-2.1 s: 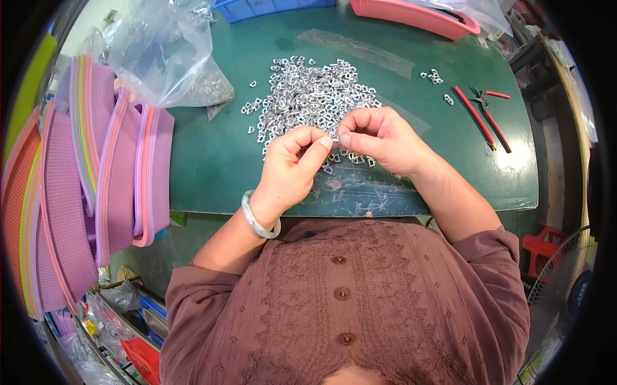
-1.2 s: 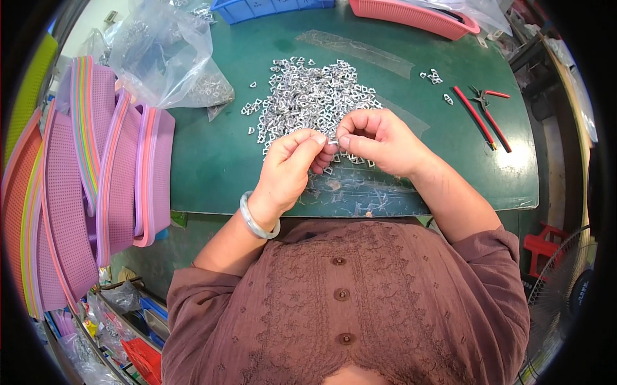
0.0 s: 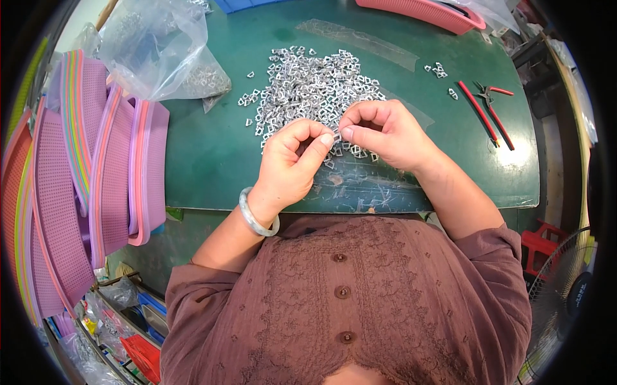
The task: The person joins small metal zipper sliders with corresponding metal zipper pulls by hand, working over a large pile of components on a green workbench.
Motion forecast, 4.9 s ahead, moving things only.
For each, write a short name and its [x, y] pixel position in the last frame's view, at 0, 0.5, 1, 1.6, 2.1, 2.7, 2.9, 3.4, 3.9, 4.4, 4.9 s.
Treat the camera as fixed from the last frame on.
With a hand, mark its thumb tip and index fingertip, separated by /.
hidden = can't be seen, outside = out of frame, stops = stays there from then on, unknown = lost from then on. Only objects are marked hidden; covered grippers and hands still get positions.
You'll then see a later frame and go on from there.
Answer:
small silver metal zipper piece: [336, 137] [338, 134] [338, 134] [337, 136] [338, 137] [332, 136] [328, 131] [336, 138] [308, 144] [275, 130] hidden
left hand: [328, 139]/[330, 140] [330, 137]/[332, 138] [331, 135]/[333, 138] [329, 135]/[333, 139] [329, 137]/[332, 138] [323, 133]/[329, 142] [319, 131]/[327, 136] [326, 137]/[332, 138] [303, 136]/[305, 142] [273, 125]/[278, 116] [295, 77]/[302, 77]

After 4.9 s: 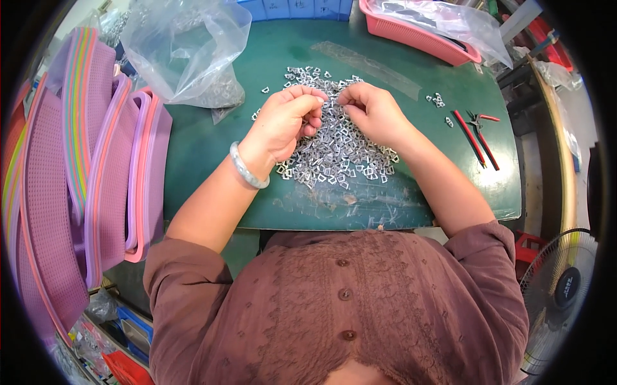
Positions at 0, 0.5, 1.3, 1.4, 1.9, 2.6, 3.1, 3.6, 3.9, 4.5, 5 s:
small silver metal zipper piece: hidden [339, 110] [332, 113] [333, 114] [336, 119] stops
left hand: [317, 98]/[323, 98] [318, 103]/[322, 102] [326, 117]/[335, 121] stops
right hand: [348, 109]/[343, 104] [344, 114]/[342, 107] [344, 118]/[339, 118] [344, 120]/[339, 119] [343, 120]/[341, 123] stops

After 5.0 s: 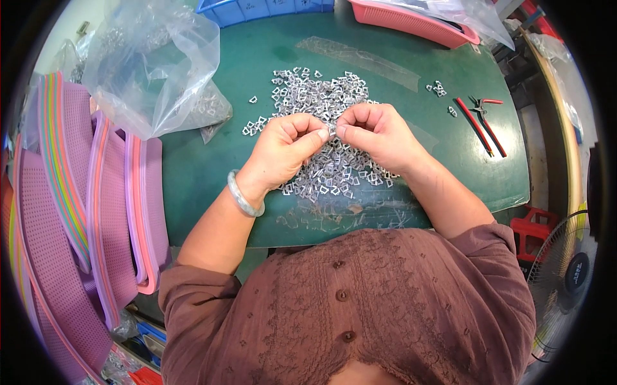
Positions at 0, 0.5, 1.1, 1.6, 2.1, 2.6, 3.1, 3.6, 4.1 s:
small silver metal zipper piece: [333, 130] [333, 130] [332, 128] [332, 128] [331, 129] [348, 116] hidden hidden hidden
left hand: [327, 133]/[330, 135] [327, 133]/[331, 137] [324, 129]/[326, 131] [322, 129]/[328, 129] [322, 128]/[327, 130] [301, 106]/[328, 107] [305, 113]/[329, 97] [320, 124]/[333, 120] [328, 130]/[334, 131]
right hand: [341, 130]/[339, 133] [342, 131]/[340, 132] [343, 131]/[337, 123] [342, 132]/[336, 121] [340, 132]/[336, 118] [354, 108]/[349, 111] [348, 124]/[337, 118] [344, 120]/[340, 120] [341, 119]/[340, 122]

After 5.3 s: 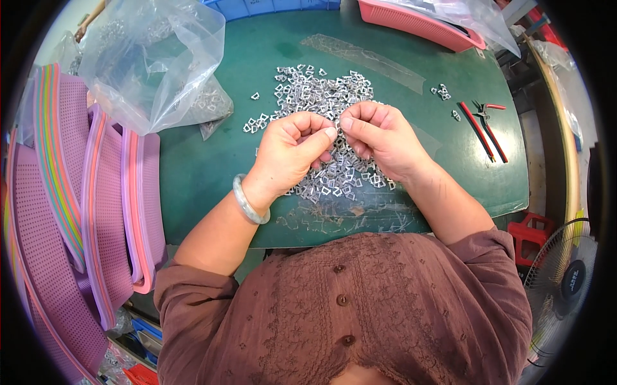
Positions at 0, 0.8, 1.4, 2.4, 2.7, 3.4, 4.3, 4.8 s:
left hand: [331, 130]/[335, 133] [335, 132]/[335, 130] [328, 129]/[326, 132] [302, 102]/[303, 110] [308, 105]/[310, 107] [321, 125]/[322, 124] [323, 120]/[326, 128] [323, 122]/[328, 129]
right hand: [344, 121]/[344, 125] [345, 120]/[341, 126] outside/[345, 1] outside [325, 111]/[335, 104] [338, 121]/[331, 110] [343, 117]/[338, 126] [342, 118]/[337, 124]

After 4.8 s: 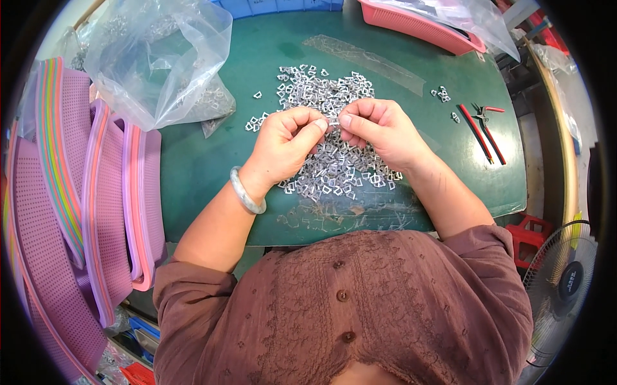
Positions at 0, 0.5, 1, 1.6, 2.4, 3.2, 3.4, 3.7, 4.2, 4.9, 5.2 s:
small silver metal zipper piece: [334, 121] [332, 123] [333, 125] [303, 114] hidden hidden hidden hidden hidden hidden hidden
small silver metal zipper piece: hidden hidden hidden hidden [328, 123] [330, 120] [331, 122] [331, 126] [332, 125] [309, 114] [299, 127]
right hand: [344, 118]/[339, 124] [343, 122]/[337, 122] [343, 124]/[338, 120] [338, 134]/[333, 124] [339, 133]/[339, 127] [340, 123]/[337, 123] unknown

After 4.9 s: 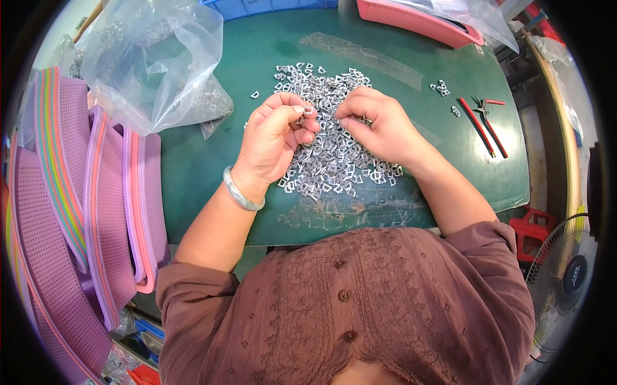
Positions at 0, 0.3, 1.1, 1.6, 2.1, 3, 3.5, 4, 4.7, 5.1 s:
small silver metal zipper piece: [307, 112] [297, 126] hidden hidden hidden hidden hidden hidden hidden hidden
small silver metal zipper piece: hidden hidden [327, 121] [333, 121] [334, 125] [333, 122] [331, 123] [332, 121] [293, 122] hidden
left hand: [298, 107]/[305, 104] [297, 109]/[306, 98] [318, 115]/[324, 117] [323, 120]/[330, 125] [328, 127]/[332, 128] [326, 124]/[331, 127] [324, 120]/[330, 129] [325, 118]/[328, 125] [288, 101]/[295, 99] [314, 114]/[321, 111]
right hand: [346, 120]/[342, 115] [340, 128]/[339, 123] [339, 122]/[337, 121] [342, 122]/[339, 123] [343, 128]/[344, 131] [342, 123]/[339, 125] [342, 124]/[340, 123] [345, 122]/[338, 115] [332, 127]/[330, 118] [341, 113]/[339, 115]

